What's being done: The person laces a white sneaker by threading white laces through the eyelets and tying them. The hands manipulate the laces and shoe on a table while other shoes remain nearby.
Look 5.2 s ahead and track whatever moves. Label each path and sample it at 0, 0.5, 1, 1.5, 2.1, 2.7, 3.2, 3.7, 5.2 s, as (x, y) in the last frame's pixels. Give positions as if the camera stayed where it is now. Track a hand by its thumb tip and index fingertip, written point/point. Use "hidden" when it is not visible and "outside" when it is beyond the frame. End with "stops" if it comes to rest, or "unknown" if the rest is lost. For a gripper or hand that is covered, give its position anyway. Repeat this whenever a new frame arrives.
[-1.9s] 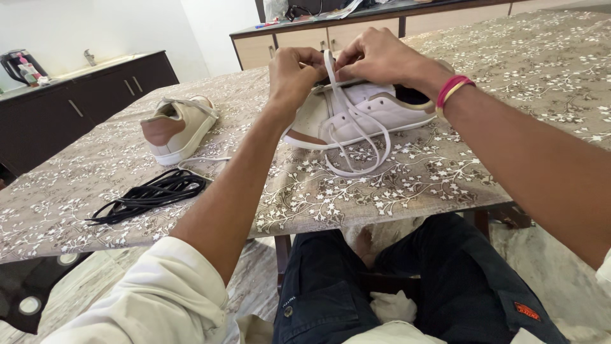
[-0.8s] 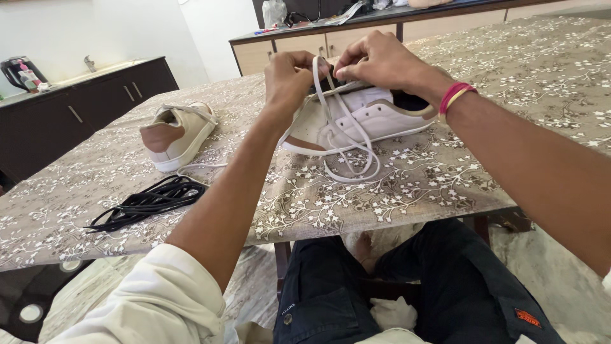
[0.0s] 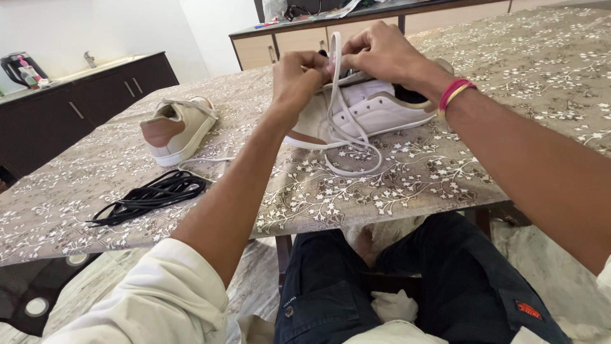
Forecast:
white shoelace: (340, 109) (345, 107) (332, 116) (343, 110) (352, 109) (354, 106) (352, 89) (350, 76) (314, 89)
left hand: (327, 72)/(330, 68) (333, 70)/(332, 63) (324, 55)/(326, 49) (334, 73)/(330, 68) (331, 56)/(328, 57) (334, 81)/(333, 81) (333, 81)/(332, 78) (324, 76)/(329, 76) (323, 34)/(334, 48)
right hand: (342, 66)/(344, 60) (340, 62)/(346, 56) (342, 71)/(340, 66) (345, 55)/(345, 51) (336, 78)/(339, 66) (343, 62)/(345, 64) unknown

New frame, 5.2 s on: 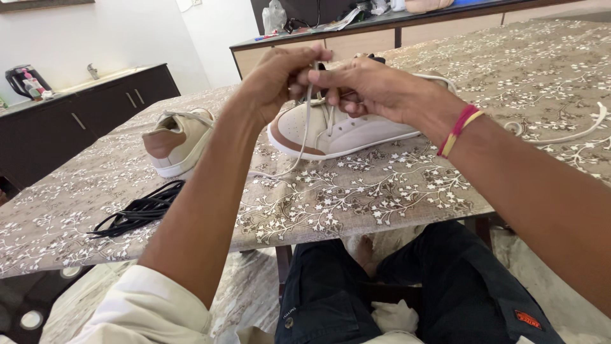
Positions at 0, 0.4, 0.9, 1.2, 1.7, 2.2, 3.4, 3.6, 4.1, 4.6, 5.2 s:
white sneaker with tan trim: (357, 128) (357, 128) (357, 128) (357, 128) (357, 128) (358, 130) (358, 132) (356, 131) (355, 101) (358, 96) (362, 96)
white shoelace: (309, 100) (320, 94) (323, 97) (324, 97) (327, 97) (325, 99) (326, 97) (326, 96) (331, 96) (333, 103) (347, 127)
left hand: (317, 48)/(329, 61) (276, 45)/(284, 57) (260, 77)/(262, 88) (263, 77)/(265, 88) (302, 86)/(304, 93) (343, 137)/(337, 121) (343, 138)/(337, 123) (341, 132)/(340, 128) (343, 129)/(335, 122) (340, 138)/(337, 126) (346, 127)/(335, 116)
right hand: (312, 78)/(322, 97) (356, 42)/(366, 62) unknown

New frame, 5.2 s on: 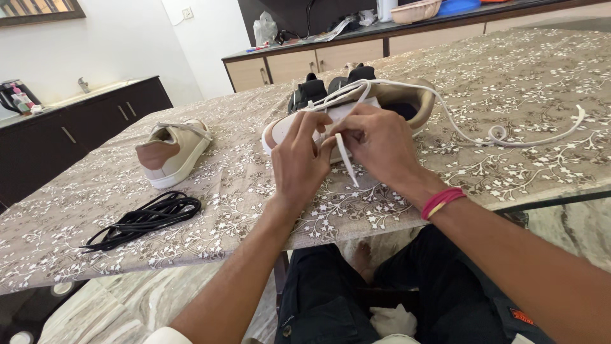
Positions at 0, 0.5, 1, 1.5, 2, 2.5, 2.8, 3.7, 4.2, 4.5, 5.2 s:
white shoelace: (338, 136) (324, 140) (324, 139) (335, 141) (324, 143) (338, 148) (341, 148) (344, 151) (344, 153) (344, 162) (345, 159)
left hand: (337, 135)/(326, 125) (332, 134)/(327, 128) (329, 132)/(328, 125) (339, 141)/(328, 129) (339, 134)/(333, 128) (341, 163)/(349, 155) (317, 149)/(324, 148) (330, 149)/(337, 163) (332, 141)/(340, 149) (336, 145)/(344, 153) (318, 139)/(334, 152)
right hand: (338, 137)/(331, 130) (335, 146)/(333, 130) (330, 142)/(336, 133) (342, 133)/(336, 126) (340, 137)/(340, 125) (341, 141)/(342, 151) (341, 146)/(335, 154) (340, 135)/(333, 148) (351, 127)/(344, 159) (344, 132)/(353, 156) (338, 143)/(337, 160)

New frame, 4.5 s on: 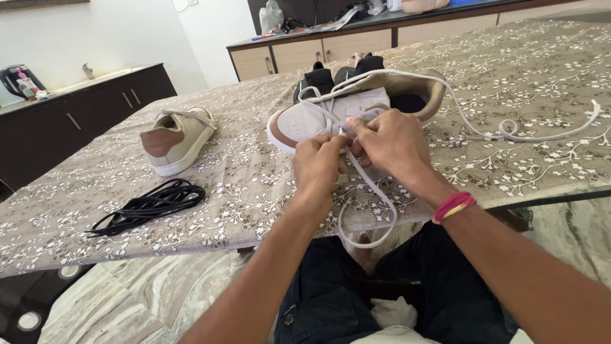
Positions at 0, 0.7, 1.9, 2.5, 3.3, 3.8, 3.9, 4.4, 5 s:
white shoelace: (350, 155) (351, 151) (350, 147) (342, 151) (351, 150) (350, 149) (352, 150) (355, 148) (341, 135)
left hand: (342, 137)/(351, 146) (324, 131)/(340, 144) (333, 135)/(346, 152) (337, 129)/(341, 139) (330, 133)/(336, 147) (332, 135)/(319, 113) (334, 136)/(317, 110) (341, 136)/(319, 100) (322, 118)/(323, 101)
right hand: (350, 124)/(359, 149) (344, 135)/(343, 152) (345, 128)/(345, 143) (350, 129)/(350, 154) (346, 133)/(345, 146) (348, 140)/(346, 146) (349, 141)/(346, 147) (349, 131)/(345, 146) (413, 73)/(434, 53)

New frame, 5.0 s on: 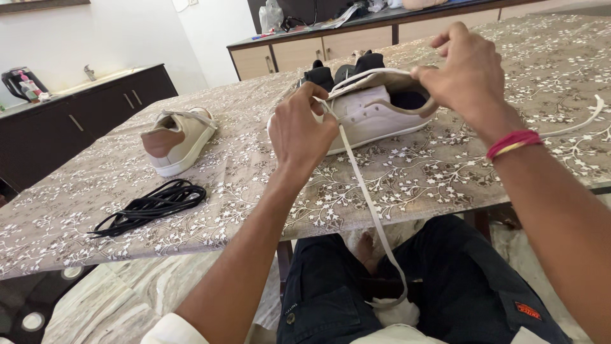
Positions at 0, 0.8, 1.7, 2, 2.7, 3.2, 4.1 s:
white shoelace: (342, 134) (347, 148) (331, 99) (337, 125) (338, 126) (333, 121) (330, 112)
left hand: (323, 116)/(324, 99) (350, 70)/(365, 95) (263, 96)/(266, 96) (270, 101)/(281, 112) (336, 88)/(332, 108) (252, 101)/(258, 114) (247, 72)/(255, 85)
right hand: (415, 71)/(435, 50) (376, 82)/(378, 73) (488, 56)/(503, 53) (468, 42)/(479, 46) (346, 96)/(354, 91) (386, 64)/(385, 78) (392, 92)/(394, 86)

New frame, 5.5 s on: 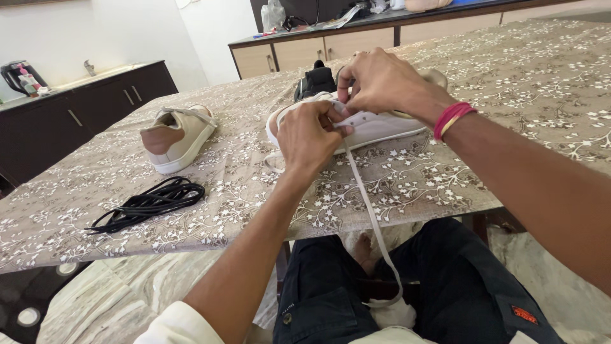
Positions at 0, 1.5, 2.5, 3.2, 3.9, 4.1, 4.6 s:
white sneaker with tan trim: (363, 124) (364, 127) (359, 109) stops
white shoelace: (347, 146) (346, 147) (358, 142) (357, 152) (358, 153) (355, 153) (370, 161)
left hand: (351, 131)/(340, 123) (353, 126)/(351, 117) (351, 143)/(353, 145) (355, 134)/(358, 144) (352, 124)/(359, 142) (349, 130)/(352, 136) (368, 150)/(367, 157)
right hand: (349, 112)/(348, 99) (367, 123)/(357, 110) (362, 135)/(363, 147) (368, 126)/(367, 141) (361, 149)/(367, 164) (362, 140)/(367, 157) (356, 134)/(362, 139)

